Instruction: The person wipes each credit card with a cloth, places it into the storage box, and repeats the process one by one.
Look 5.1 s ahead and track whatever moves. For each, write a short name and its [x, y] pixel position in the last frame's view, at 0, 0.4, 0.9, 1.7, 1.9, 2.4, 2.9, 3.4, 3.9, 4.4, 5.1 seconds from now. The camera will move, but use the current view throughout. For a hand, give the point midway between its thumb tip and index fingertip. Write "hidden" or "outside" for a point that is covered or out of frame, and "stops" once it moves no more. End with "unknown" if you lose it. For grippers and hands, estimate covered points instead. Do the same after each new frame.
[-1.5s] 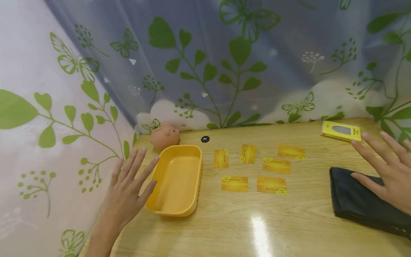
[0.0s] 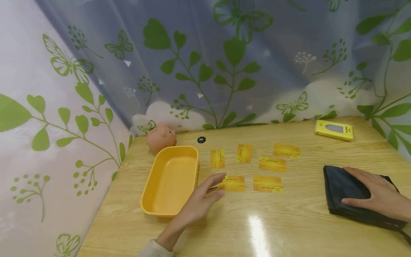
dark blue cloth: [361, 196] [361, 196] [361, 196] [360, 197] [358, 198] [354, 202] [353, 202] [352, 202] [349, 203] [336, 191] [306, 181]
yellow credit card: [232, 183] [232, 183] [236, 186] [237, 185] [237, 186] [239, 185] [238, 188] [239, 186] [244, 184] [246, 175] [250, 162]
left hand: [225, 178] [226, 177] [230, 181] [231, 183] [231, 186] [232, 184] [232, 185] [232, 183] [237, 179] [237, 169] [241, 162]
right hand: [336, 178] [336, 179] [336, 179] [333, 179] [331, 180] [328, 178] [325, 179] [326, 180] [319, 181] [311, 166] [288, 156]

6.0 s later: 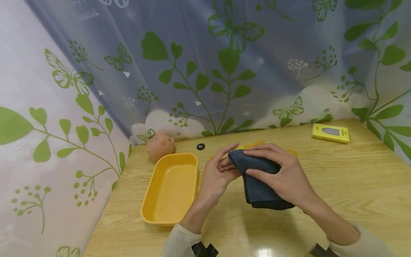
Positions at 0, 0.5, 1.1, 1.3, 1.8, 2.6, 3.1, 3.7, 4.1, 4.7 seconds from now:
dark blue cloth: [265, 180] [261, 175] [257, 175] [259, 173] [269, 164] [270, 164] [255, 175] [256, 175] [263, 170] [283, 156]
yellow credit card: [249, 148] [249, 141] [247, 142] [246, 141] [236, 148] [235, 148] [244, 144] [245, 144] [233, 151] [238, 147]
left hand: [239, 155] [239, 150] [237, 150] [236, 149] [231, 147] [230, 147] [235, 150] [236, 151] [233, 149] [228, 149]
right hand: [245, 161] [241, 154] [241, 154] [243, 153] [254, 143] [255, 144] [239, 157] [240, 157] [247, 152] [266, 138]

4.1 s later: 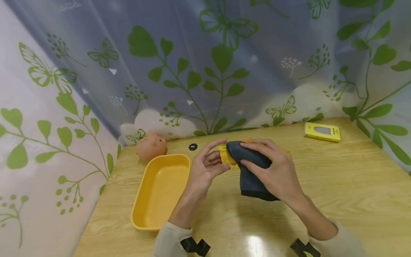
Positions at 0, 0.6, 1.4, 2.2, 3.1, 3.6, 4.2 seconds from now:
dark blue cloth: [258, 171] [277, 157] [244, 185] [253, 176] [284, 156] [282, 157] [281, 157]
yellow credit card: [226, 152] [231, 148] [236, 148] [236, 145] [231, 148] [231, 157] [231, 151]
left hand: [227, 151] [221, 150] [224, 152] [227, 152] [219, 146] [221, 153] [220, 153]
right hand: [241, 153] [260, 139] [228, 167] [237, 158] [269, 134] [266, 135] [265, 136]

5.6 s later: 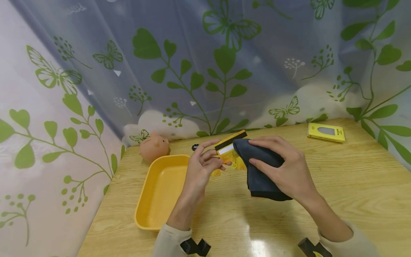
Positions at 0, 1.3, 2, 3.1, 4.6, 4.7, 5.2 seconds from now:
dark blue cloth: [266, 170] [263, 173] [277, 165] [265, 173] [282, 165] [287, 161] [275, 167]
yellow credit card: [231, 146] [239, 145] [233, 149] [234, 148] [236, 149] [238, 148] [234, 147]
right hand: [248, 150] [240, 158] [252, 148] [247, 152] [261, 143] [266, 140] [258, 145]

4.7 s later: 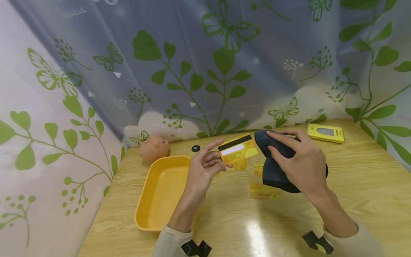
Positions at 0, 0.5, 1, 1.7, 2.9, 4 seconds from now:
dark blue cloth: [286, 161] [274, 168] [258, 177] [278, 164] [308, 165] [315, 167]
yellow credit card: [238, 149] [233, 148] [242, 145] [235, 150] [175, 171] [179, 182]
left hand: [224, 150] [224, 150] [230, 153] [225, 150] [168, 168] [171, 178]
right hand: [266, 141] [257, 146] [241, 159] [261, 143] [290, 140] [297, 143]

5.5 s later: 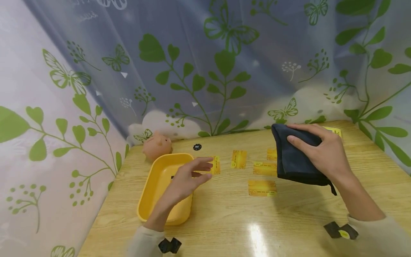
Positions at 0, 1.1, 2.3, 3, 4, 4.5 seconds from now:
dark blue cloth: [302, 155] [295, 153] [295, 153] [280, 156] [255, 164] [264, 162]
yellow credit card: [263, 188] [263, 187] [256, 171] [239, 145] [249, 132] [233, 143]
left hand: [213, 166] [255, 183] [249, 167] [232, 144] stops
right hand: [284, 133] [282, 130] [281, 130] [265, 133] [241, 143] [247, 141]

